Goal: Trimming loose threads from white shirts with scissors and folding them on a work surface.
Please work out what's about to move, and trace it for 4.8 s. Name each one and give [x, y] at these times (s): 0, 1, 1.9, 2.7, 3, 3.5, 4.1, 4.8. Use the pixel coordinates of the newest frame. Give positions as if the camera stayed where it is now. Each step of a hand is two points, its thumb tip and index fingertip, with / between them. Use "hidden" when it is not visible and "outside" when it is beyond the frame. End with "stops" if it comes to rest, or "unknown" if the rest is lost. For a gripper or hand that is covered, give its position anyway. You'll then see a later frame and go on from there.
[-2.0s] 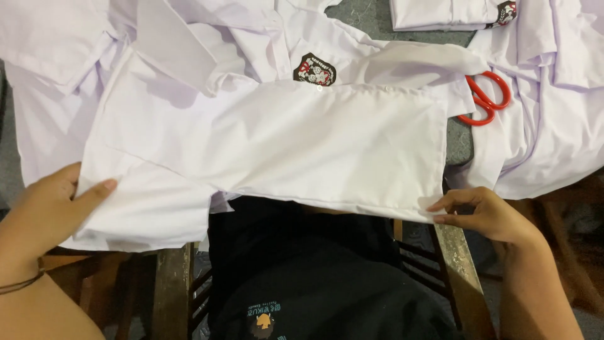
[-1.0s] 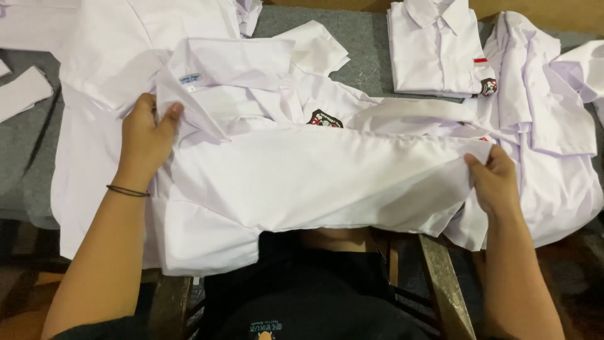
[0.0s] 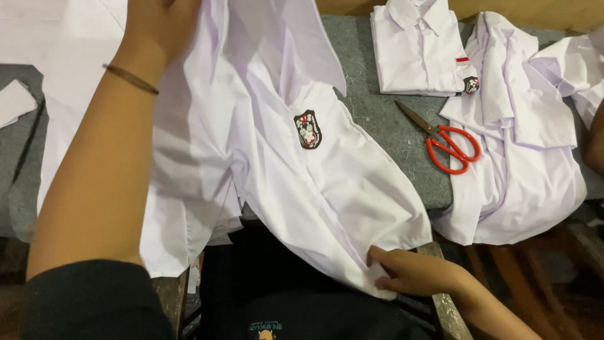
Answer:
white short-sleeved shirt with crest badge: [288, 156] [314, 173] [310, 181] [298, 159] stops
right hand: [383, 287]/[373, 268] [420, 207]/[424, 208] [345, 99]/[347, 110] [305, 91]/[304, 101] [302, 103]/[311, 109] [305, 100]/[308, 106] [295, 108]/[301, 102] [294, 119]/[294, 111]

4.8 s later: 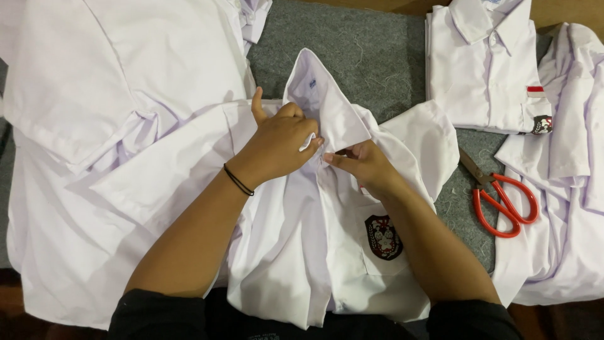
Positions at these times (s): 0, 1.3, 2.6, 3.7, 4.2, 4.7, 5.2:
left hand: [317, 139]/[311, 141] [324, 134]/[321, 135] [324, 134]/[321, 126] [324, 140]/[328, 132] [339, 132]/[338, 136] [341, 125]/[333, 128] [341, 132]/[336, 130]
right hand: [325, 164]/[324, 149] [329, 143]/[334, 139] [335, 137]/[339, 135] [343, 136]/[344, 142] [345, 135]/[346, 143] stops

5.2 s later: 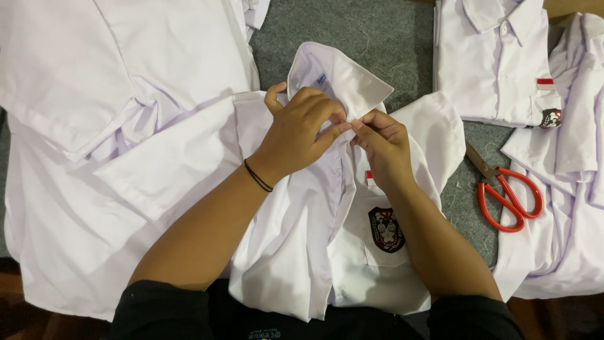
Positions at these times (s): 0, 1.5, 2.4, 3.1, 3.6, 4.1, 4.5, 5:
left hand: [347, 122]/[342, 120] [333, 128]/[330, 134] [334, 127]/[332, 129] [346, 124]/[341, 123] [348, 119]/[341, 122] [346, 128]/[343, 120] [352, 133]/[349, 122] [362, 128]/[354, 128]
right hand: [355, 124]/[353, 132] [352, 123]/[352, 135] [353, 120]/[354, 132] [355, 120]/[356, 130] [357, 120]/[357, 130] [369, 120]/[368, 125] [483, 156]/[483, 151] [482, 201]/[502, 193]

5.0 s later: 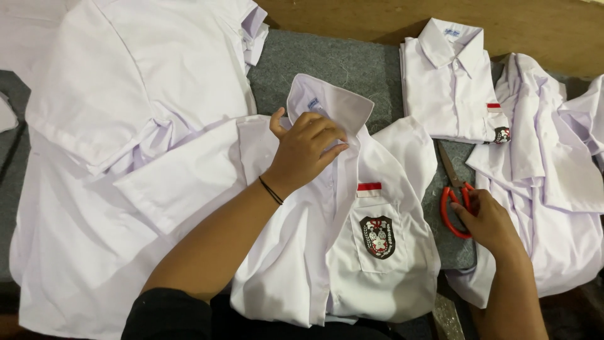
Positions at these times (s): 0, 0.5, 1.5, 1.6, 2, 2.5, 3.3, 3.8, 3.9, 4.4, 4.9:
red-handled scissors: [457, 192] [463, 233] [390, 203] [389, 200] [388, 192] [391, 193] [399, 193] [419, 201] [421, 201] [404, 205] [403, 199]
right hand: [456, 205]/[472, 198] [499, 251]/[445, 244] [401, 208]/[377, 218] [402, 203]/[376, 211] [408, 194]/[378, 204] [413, 194]/[380, 206] [431, 193]/[390, 209] [424, 244]/[413, 208] [428, 239]/[419, 209] [421, 218]/[397, 230] [422, 202]/[401, 230]

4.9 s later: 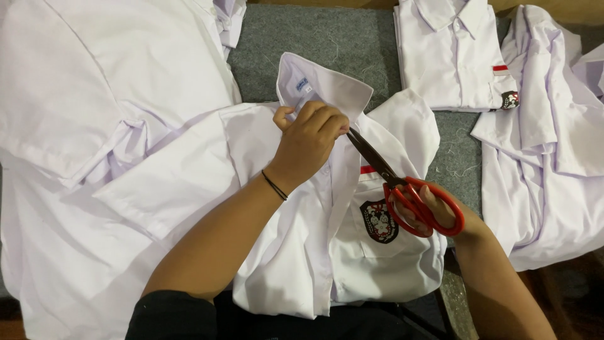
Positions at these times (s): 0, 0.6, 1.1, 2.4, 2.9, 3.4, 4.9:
white short-sleeved shirt with crest badge: [334, 201] [334, 201] [333, 201] [334, 200] [329, 203] [326, 208] [326, 211]
red-handled scissors: [400, 185] [400, 181] [397, 181] [464, 183] [454, 188] stops
left hand: [343, 121]/[339, 129] [340, 121]/[338, 129] [340, 123]/[337, 129] [289, 95]/[288, 102] [229, 71]/[227, 90] [298, 153]/[304, 134] [310, 129]/[309, 122]
right hand: [422, 184]/[402, 214] [427, 176]/[403, 209] [426, 178]/[403, 213] [456, 194]/[474, 196] [428, 171]/[430, 171] [332, 121]/[340, 123] [321, 140]/[318, 139]

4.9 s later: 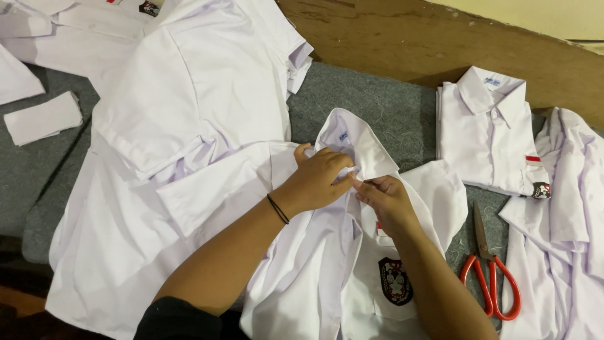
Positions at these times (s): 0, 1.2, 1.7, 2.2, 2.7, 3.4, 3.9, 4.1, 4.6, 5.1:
left hand: [352, 175]/[351, 169] [349, 174]/[350, 175] [348, 173]/[351, 176] [349, 171]/[348, 161] [350, 179]/[376, 173] [342, 180]/[346, 177] [340, 172]/[345, 178] [344, 173]/[348, 178] [349, 173]/[350, 178] [353, 171]/[354, 175]
right hand: [357, 187]/[354, 185] [356, 181]/[365, 175] [350, 182]/[366, 176] [357, 180]/[367, 179] [353, 188]/[363, 187] [355, 182]/[357, 181] [356, 181]/[357, 177] [357, 178]/[356, 174] [362, 179]/[361, 175] [367, 173]/[364, 178]

